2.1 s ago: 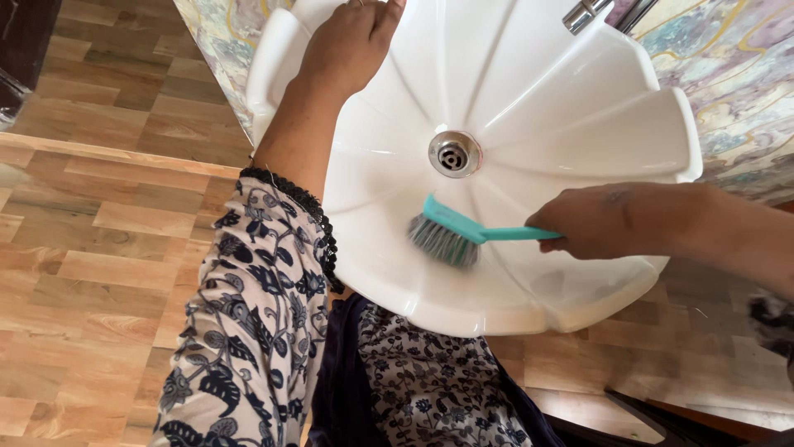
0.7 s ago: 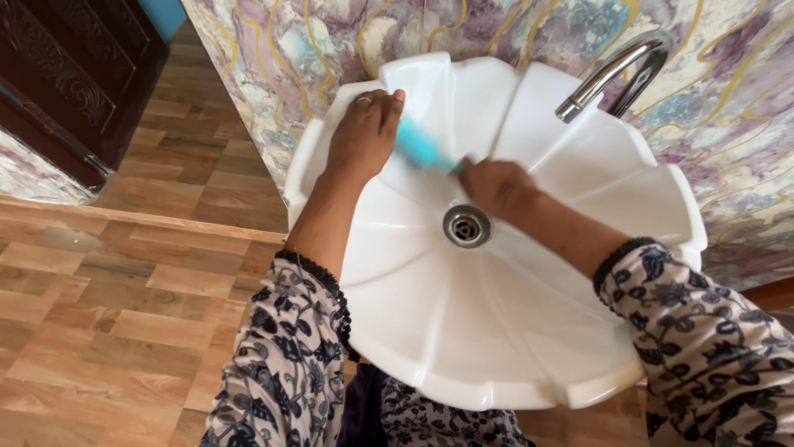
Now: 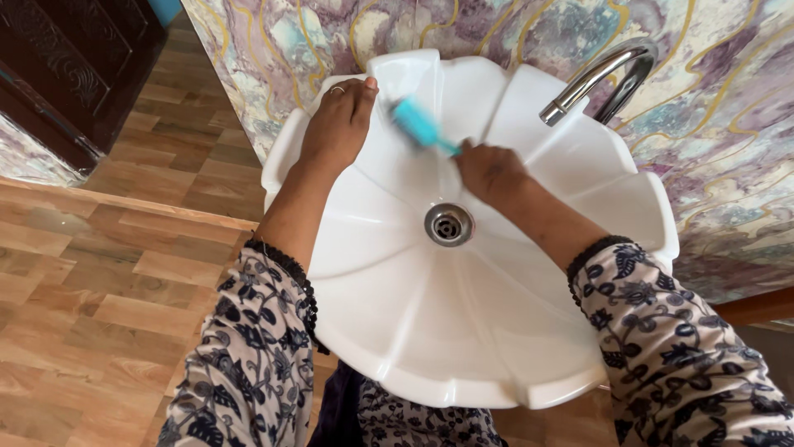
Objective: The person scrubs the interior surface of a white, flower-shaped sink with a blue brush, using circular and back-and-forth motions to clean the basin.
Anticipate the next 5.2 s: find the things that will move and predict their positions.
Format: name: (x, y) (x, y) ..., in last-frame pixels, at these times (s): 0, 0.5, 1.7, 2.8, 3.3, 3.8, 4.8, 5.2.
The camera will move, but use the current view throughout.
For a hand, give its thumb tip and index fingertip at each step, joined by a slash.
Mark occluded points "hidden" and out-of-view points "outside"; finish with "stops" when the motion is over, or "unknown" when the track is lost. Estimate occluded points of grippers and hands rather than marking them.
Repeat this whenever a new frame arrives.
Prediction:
turquoise scrub brush: (438, 140) (438, 141) (460, 126) (478, 120) (450, 144) (415, 195) (413, 167) (412, 160)
right hand: (457, 161)/(473, 160) (454, 164)/(469, 165) (475, 154)/(493, 158) (486, 148)/(502, 149) (460, 171)/(477, 170) (446, 222)/(459, 221) (433, 193)/(447, 193) (432, 182)/(447, 182)

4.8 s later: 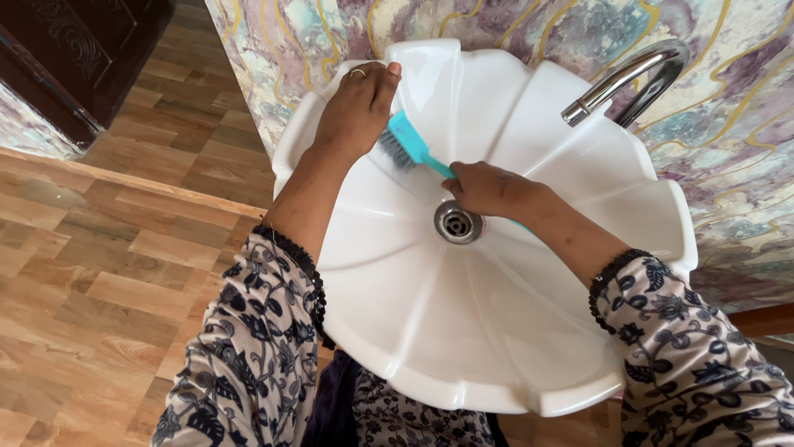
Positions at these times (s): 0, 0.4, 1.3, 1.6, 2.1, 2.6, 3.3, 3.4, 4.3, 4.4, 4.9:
turquoise scrub brush: (426, 159) (426, 152) (418, 161) (411, 166) (426, 158) (433, 154) (416, 159) (432, 141) (407, 179) (433, 158) (428, 148)
right hand: (445, 187)/(459, 189) (445, 176)/(460, 177) (439, 189)/(457, 188) (437, 196)/(454, 200) (443, 184)/(459, 183) (449, 178)/(464, 178) (440, 188)/(456, 188) (455, 168)/(470, 165) (433, 214)/(450, 214) (452, 197)/(462, 177) (449, 175)/(468, 181)

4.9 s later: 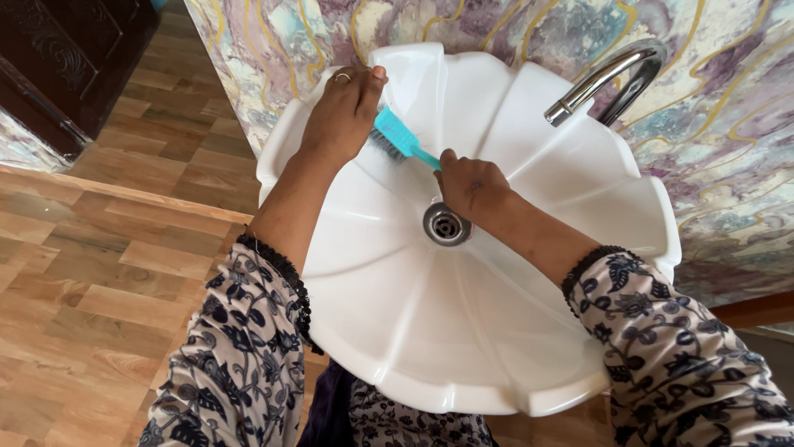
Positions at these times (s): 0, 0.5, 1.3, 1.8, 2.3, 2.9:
turquoise scrub brush: (416, 150) (420, 188) (367, 218) (379, 258) (427, 216) (414, 260)
left hand: (378, 73)/(376, 85) (376, 71)/(376, 84) (384, 71)/(383, 77) (379, 69)/(379, 80) (386, 75)/(387, 87) (418, 131)/(415, 130)
right hand: (438, 176)/(456, 181) (454, 215)/(464, 219) (403, 242)/(418, 245) (426, 273)/(452, 274) (454, 237)/(479, 239) (454, 283)/(479, 276)

